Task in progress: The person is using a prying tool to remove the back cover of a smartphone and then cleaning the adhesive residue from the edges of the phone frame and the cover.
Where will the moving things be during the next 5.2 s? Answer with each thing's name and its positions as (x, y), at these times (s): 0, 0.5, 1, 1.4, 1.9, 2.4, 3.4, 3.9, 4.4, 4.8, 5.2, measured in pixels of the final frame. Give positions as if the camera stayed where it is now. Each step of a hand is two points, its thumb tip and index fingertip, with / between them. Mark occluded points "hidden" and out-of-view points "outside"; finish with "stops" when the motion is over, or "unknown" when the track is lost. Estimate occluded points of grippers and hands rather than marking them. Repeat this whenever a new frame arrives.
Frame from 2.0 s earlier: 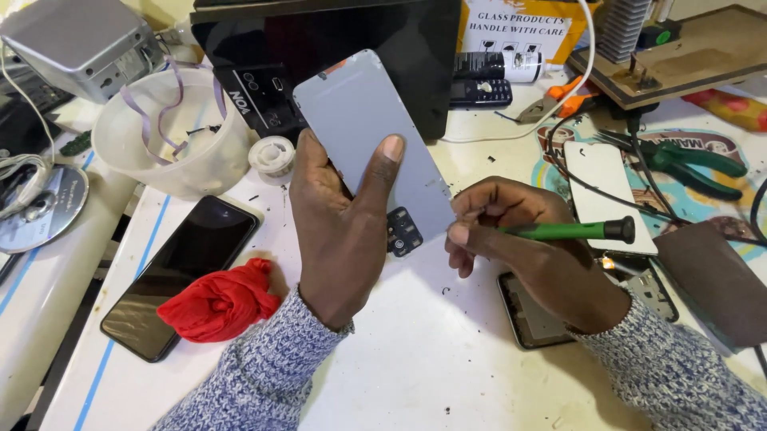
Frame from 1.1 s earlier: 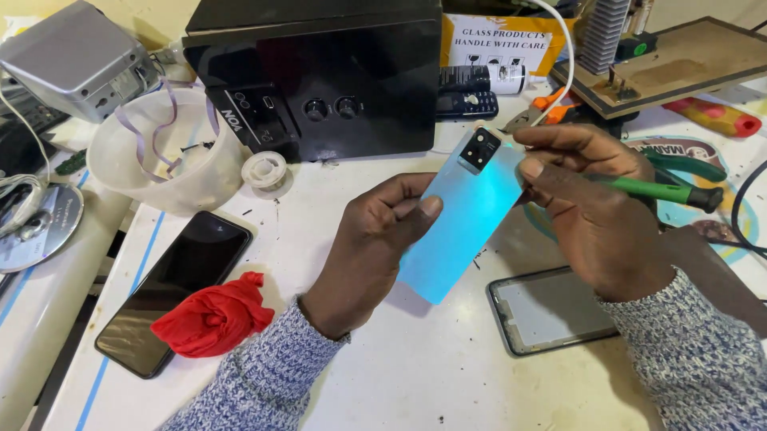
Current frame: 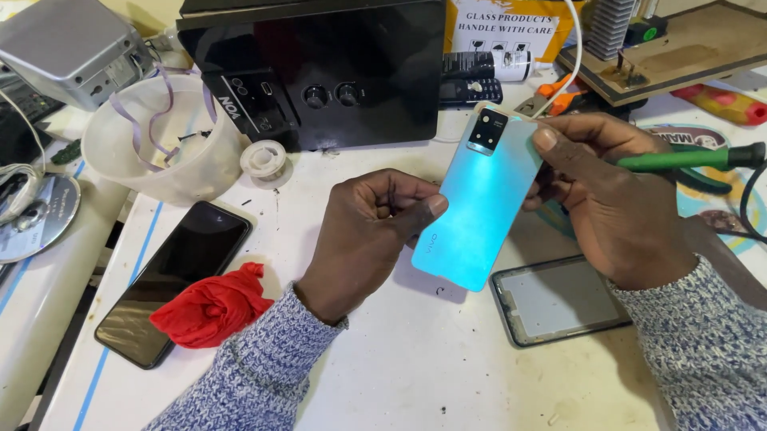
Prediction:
iridescent blue phone back cover with grey inner side: (479, 196) (438, 136) (448, 123) (452, 121) (458, 120) (458, 122) (379, 160) (403, 179) (440, 220) (373, 160) (386, 179)
green screwdriver with black cap: (665, 160) (571, 196) (594, 183) (597, 180) (589, 184) (576, 194) (553, 223) (541, 238) (585, 200) (599, 196) (568, 208)
left hand: (443, 201)/(440, 200) (409, 162)/(403, 168) (437, 192)/(428, 195) (431, 191)/(427, 186) (432, 198)/(434, 171) (418, 192)/(395, 176) (447, 188)/(454, 175) (463, 212)/(464, 208) (474, 227)/(465, 238) (445, 186)/(446, 171) (454, 198)/(409, 238)
right hand: (543, 138)/(535, 135) (465, 209)/(487, 227) (481, 186)/(506, 199) (484, 183)/(510, 195) (486, 185)/(505, 193) (476, 192)/(488, 195) (497, 174)/(495, 165) (497, 192)/(492, 188) (515, 174)/(523, 177) (503, 174)/(486, 182) (475, 192)/(475, 201)

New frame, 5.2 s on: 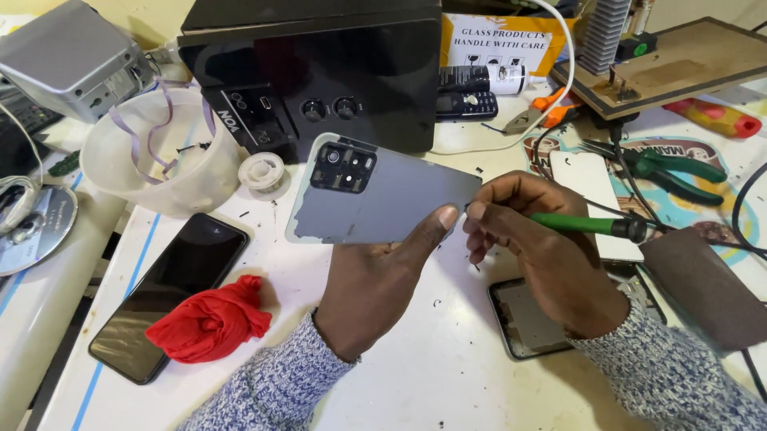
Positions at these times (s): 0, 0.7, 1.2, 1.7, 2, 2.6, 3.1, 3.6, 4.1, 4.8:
iridescent blue phone back cover with grey inner side: (383, 194) (399, 241) (381, 227) (422, 255) (410, 252) (421, 258) (419, 255) (399, 246) (425, 262) (436, 279)
left hand: (451, 213)/(406, 253) (407, 276)/(455, 239) (397, 254)/(439, 223) (461, 232)/(470, 223) (444, 227)/(458, 230) (457, 230)/(468, 218) (456, 227)/(462, 224) (450, 222)/(450, 225) (462, 231)/(466, 204) (449, 238)/(466, 196)
right hand: (471, 207)/(471, 215) (479, 219)/(495, 217) (479, 210)/(480, 208) (480, 217)/(482, 224) (479, 214)/(481, 214) (471, 220)/(470, 226) (468, 214)/(468, 224) (468, 214)/(464, 214) (466, 216)/(468, 219) (469, 220)/(471, 222)

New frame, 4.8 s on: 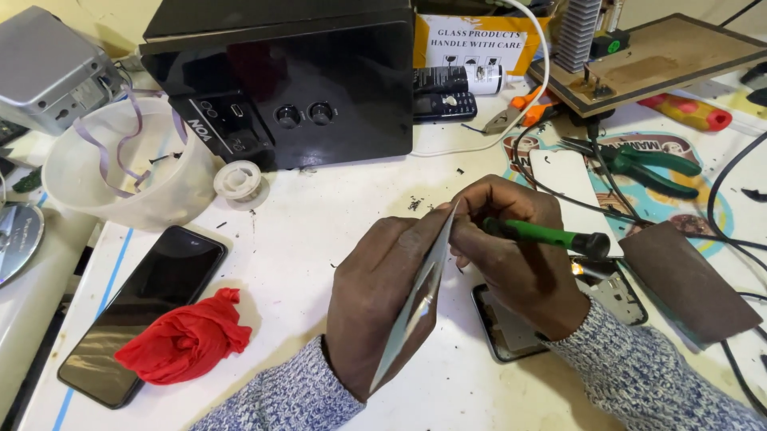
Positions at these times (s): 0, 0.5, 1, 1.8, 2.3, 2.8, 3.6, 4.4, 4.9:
iridescent blue phone back cover with grey inner side: (419, 287) (355, 224) (348, 196) (360, 171) (411, 205) (357, 171) (351, 171) (354, 170) (358, 170)
green screwdriver with black cap: (535, 232) (576, 210) (592, 213) (516, 246) (509, 260) (566, 215) (533, 227) (528, 227) (514, 238)
left hand: (430, 246)/(445, 203) (382, 262)/(421, 222) (417, 218)/(389, 182) (414, 223)/(412, 224) (438, 239)/(438, 245) (430, 219)/(424, 231) (416, 212)/(415, 213) (423, 217)/(417, 225) (424, 217)/(427, 238)
right hand: (452, 225)/(454, 227) (497, 190)/(490, 197) (517, 189)/(509, 214) (450, 216)/(447, 211) (448, 235)/(458, 234) (496, 196)/(491, 211) (464, 206)/(445, 230) (464, 211)/(447, 222) (447, 220)/(444, 223)

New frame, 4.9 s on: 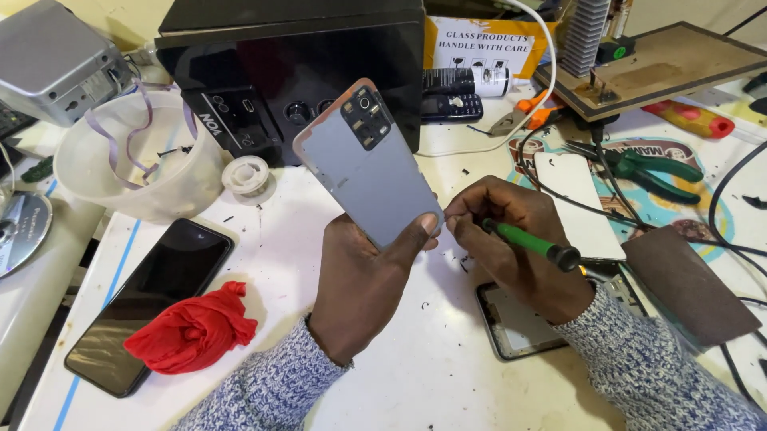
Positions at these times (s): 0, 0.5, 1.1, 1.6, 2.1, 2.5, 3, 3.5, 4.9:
iridescent blue phone back cover with grey inner side: (368, 166) (413, 201) (347, 154) (345, 181) (359, 234) (362, 206) (370, 213) (356, 222) (324, 225)
green screwdriver with black cap: (519, 237) (533, 245) (599, 223) (614, 196) (489, 230) (477, 256) (467, 271) (493, 252) (498, 184)
left hand: (433, 215)/(434, 236) (451, 233)/(431, 252) (412, 199)/(404, 184) (360, 182)/(340, 149) (348, 214)/(328, 165) (397, 242)/(391, 222) (376, 239)/(373, 196) (374, 247)/(358, 175) (421, 256)/(431, 234)
right hand: (454, 219)/(451, 221) (453, 233)/(468, 237) (517, 191)/(511, 203) (527, 173)/(508, 198) (487, 236)/(446, 191) (489, 246)/(430, 211) (470, 253)/(415, 230) (503, 239)/(431, 231) (512, 200)/(508, 176)

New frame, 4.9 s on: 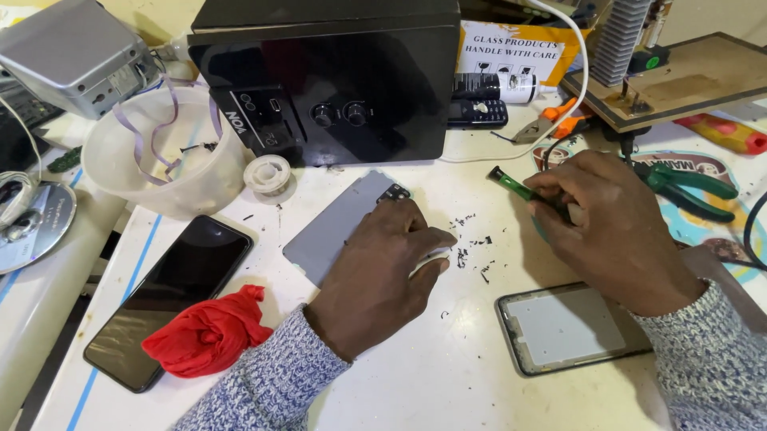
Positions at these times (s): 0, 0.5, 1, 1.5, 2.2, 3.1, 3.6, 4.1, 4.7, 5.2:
left hand: (441, 264)/(451, 242) (436, 247)/(445, 243) (425, 245)/(462, 237) (411, 233)/(450, 213) (428, 234)/(440, 224) stops
right hand: (536, 211)/(533, 185) (490, 245)/(478, 241) (498, 248)/(483, 245) (505, 241)/(471, 215) (500, 236)/(467, 212) (499, 234)/(461, 207) (495, 234)/(457, 204) (501, 227)/(457, 199) stops

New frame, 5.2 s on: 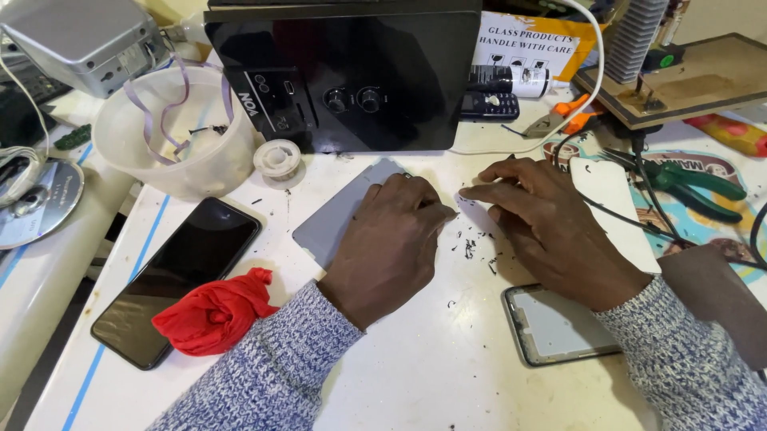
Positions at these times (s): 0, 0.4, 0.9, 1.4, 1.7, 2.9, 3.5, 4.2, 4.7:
left hand: (440, 225)/(447, 217) (437, 226)/(448, 218) (427, 227)/(446, 222) (435, 226)/(445, 222) (439, 226)/(446, 224) (436, 227)/(439, 229) (436, 231)/(430, 238) (435, 230)/(436, 232) (443, 233)/(452, 233)
right hand: (505, 219)/(466, 189) (479, 210)/(468, 190) (474, 194)/(467, 191) (548, 152)/(570, 138) (550, 165)/(565, 154) (494, 213)/(459, 182) (463, 184)/(449, 184) (511, 181)/(478, 155) (495, 210)/(490, 206)

